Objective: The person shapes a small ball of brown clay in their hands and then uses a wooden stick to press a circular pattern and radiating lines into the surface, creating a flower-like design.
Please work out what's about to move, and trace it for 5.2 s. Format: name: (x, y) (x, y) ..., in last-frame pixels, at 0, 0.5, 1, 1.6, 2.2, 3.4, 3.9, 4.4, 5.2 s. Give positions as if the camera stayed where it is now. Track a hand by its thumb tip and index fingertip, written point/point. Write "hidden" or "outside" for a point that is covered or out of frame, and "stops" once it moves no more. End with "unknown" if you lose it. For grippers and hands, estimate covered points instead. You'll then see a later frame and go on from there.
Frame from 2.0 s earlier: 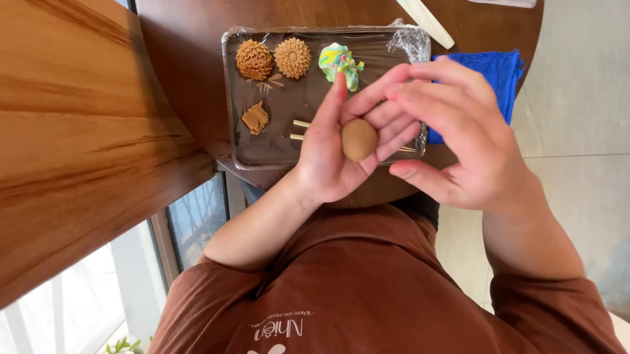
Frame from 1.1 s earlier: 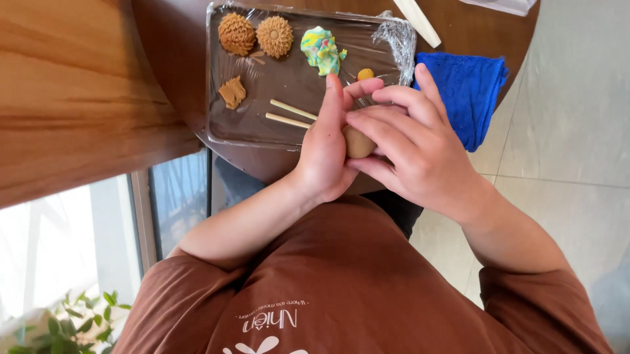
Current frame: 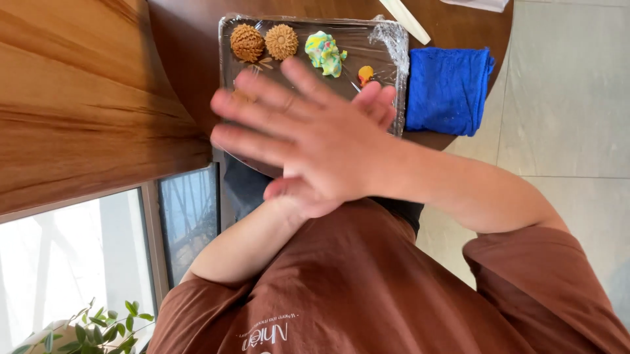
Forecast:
brown clay ball: hidden hidden (313, 134) (332, 132) (329, 124) hidden hidden (330, 131) (348, 131)
left hand: (343, 81)/(388, 85) (262, 83)/(329, 43) (286, 71)/(349, 54) (312, 72)/(368, 63) (288, 71)/(352, 77) (285, 83)/(302, 34) (291, 70)/(351, 39) (303, 65)/(376, 58) (322, 71)/(383, 76)
right hand: (261, 196)/(214, 133) (263, 210)/(217, 186) (380, 129)/(380, 81) (310, 153)/(328, 103) (320, 123)/(330, 104) (260, 199)/(227, 91) (269, 176)/(221, 106) (371, 155)/(350, 50) (326, 153)/(337, 103)

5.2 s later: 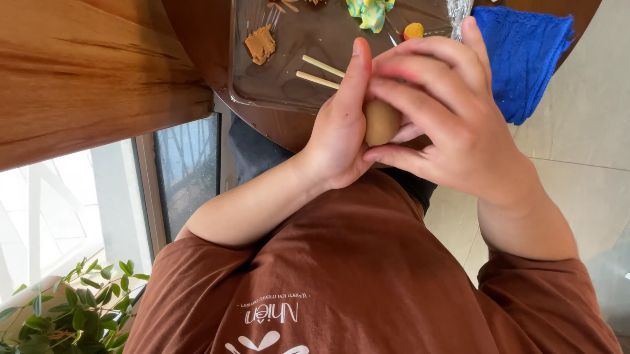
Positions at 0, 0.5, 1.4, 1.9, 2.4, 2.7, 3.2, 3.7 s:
brown clay ball: (381, 122) (399, 122) (390, 128) (380, 126) (380, 118) (375, 124) (367, 122) (361, 121)
left hand: (364, 41)/(437, 57) (377, 114)/(408, 78) (370, 113)/(409, 82) (362, 94)/(401, 84) (360, 81)/(399, 90) (356, 77)/(403, 89) (351, 59)/(412, 82) (354, 53)/(394, 88)
right hand: (351, 144)/(374, 85) (372, 139)/(393, 91) (367, 151)/(380, 93) (355, 142)/(380, 105) (365, 131)/(373, 93) (355, 140)/(372, 97) (345, 139)/(373, 96) (349, 142)/(368, 95)

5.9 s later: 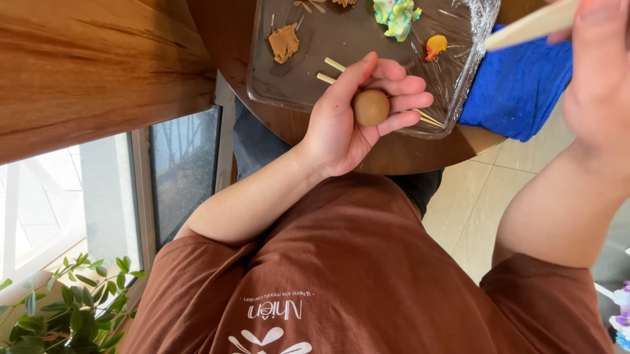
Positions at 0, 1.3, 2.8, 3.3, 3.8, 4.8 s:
brown clay ball: (371, 107) (390, 114) (395, 109) (363, 100) (316, 97) (307, 94)
flat wooden sculpting tool: (551, 20) (538, 130) (540, 150) hidden hidden hidden
pair of pointed wooden sticks: (332, 73) (332, 73) (332, 73) (332, 73) (332, 73) (509, 68)
left hand: (370, 58)/(401, 76) (395, 62)/(424, 86) (396, 53)/(424, 93) (367, 62)/(396, 33) (313, 58)/(333, 34) (303, 61)/(317, 42)
right hand: (607, 19)/(552, 22) (430, 134)/(444, 111) (444, 141)/(469, 111) unknown

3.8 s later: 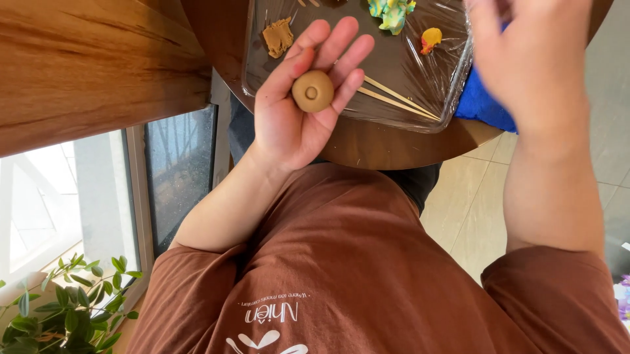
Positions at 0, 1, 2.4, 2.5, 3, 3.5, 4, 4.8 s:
brown clay ball: (312, 91) (303, 90) (357, 125) (360, 124) (347, 136) (342, 157) (340, 150) (359, 161)
pair of pointed wooden sticks: (379, 91) (504, 60) (585, 150) (511, 145) (545, 166) (515, 206) (492, 194) (427, 252)
left hand: (308, 53)/(328, 28) (298, 57)/(312, 37) (359, 95)/(384, 79) (362, 92)/(388, 76) (346, 107)/(368, 95) (342, 126)/(365, 114) (338, 118)/(362, 106) (354, 121)/(383, 116)
right hand: (449, 21)/(442, 23) (457, 68)/(458, 68) (571, 126)/(569, 121) (509, 126)/(515, 122) (544, 154)/(526, 140) (478, 170)/(461, 166) (431, 157)/(426, 160) (427, 249)/(423, 222)

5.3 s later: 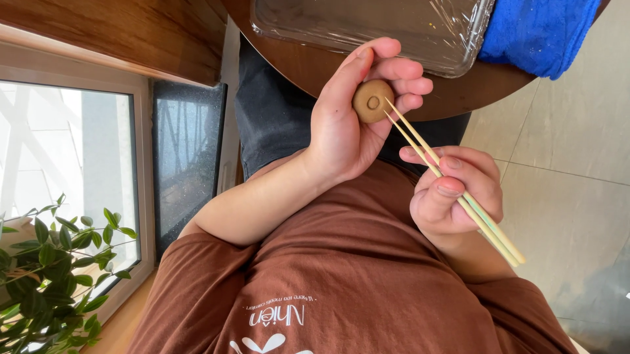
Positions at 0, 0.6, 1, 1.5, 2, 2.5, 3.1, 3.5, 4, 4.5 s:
pair of pointed wooden sticks: (453, 185) (448, 185) (445, 184) (445, 184) (533, 179) (516, 171) (478, 167) (469, 171) (465, 171) (463, 170)
left hand: (366, 54)/(397, 51) (368, 54)/(396, 56) (365, 54)/(393, 55) (362, 51)/(389, 54) (366, 82)/(397, 46) (371, 62)/(413, 66) (381, 59)/(411, 83) (386, 64)/(412, 87) stops
right hand: (454, 181)/(451, 161) (448, 178)/(443, 157) (444, 177)/(442, 158) (444, 178)/(442, 159) (556, 183)/(537, 159) (523, 161)/(512, 148) (477, 156)/(464, 143) (467, 161)/(459, 148) (463, 162)/(454, 147) (459, 159)/(452, 144)

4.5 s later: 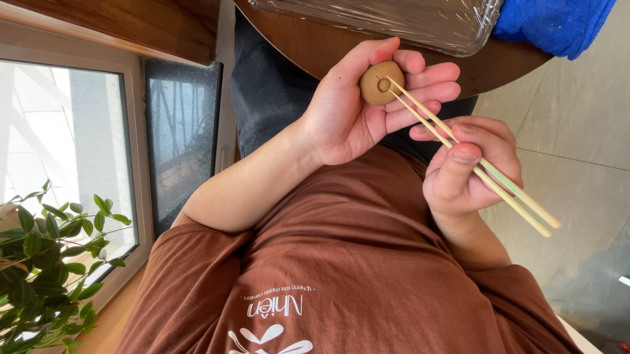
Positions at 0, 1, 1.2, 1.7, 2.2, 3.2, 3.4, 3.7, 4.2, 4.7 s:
brown clay ball: (382, 83) (379, 82) (377, 76) (375, 68) (393, 74) (403, 75) (404, 76) (403, 76) (401, 76) (396, 69)
pair of pointed wooden sticks: (472, 158) (474, 160) (493, 169) (489, 160) (506, 158) (490, 157) (488, 157) (488, 157) (485, 156) (498, 162)
left hand: (394, 42)/(419, 68) (390, 41)/(411, 68) (383, 33)/(406, 62) (370, 32)/(404, 30) (374, 38)/(420, 37) (386, 52)/(428, 37) (387, 53)/(430, 38) (387, 53)/(428, 38) (385, 52)/(426, 39) (378, 47)/(423, 35)
right hand: (470, 147)/(462, 130) (472, 149)/(466, 135) (498, 159)/(489, 146) (494, 144)/(475, 135) (514, 143)/(495, 133) (494, 141)/(478, 129) (491, 141)/(476, 131) (489, 140)/(474, 131) (487, 139)/(473, 130) (506, 152)/(492, 141)

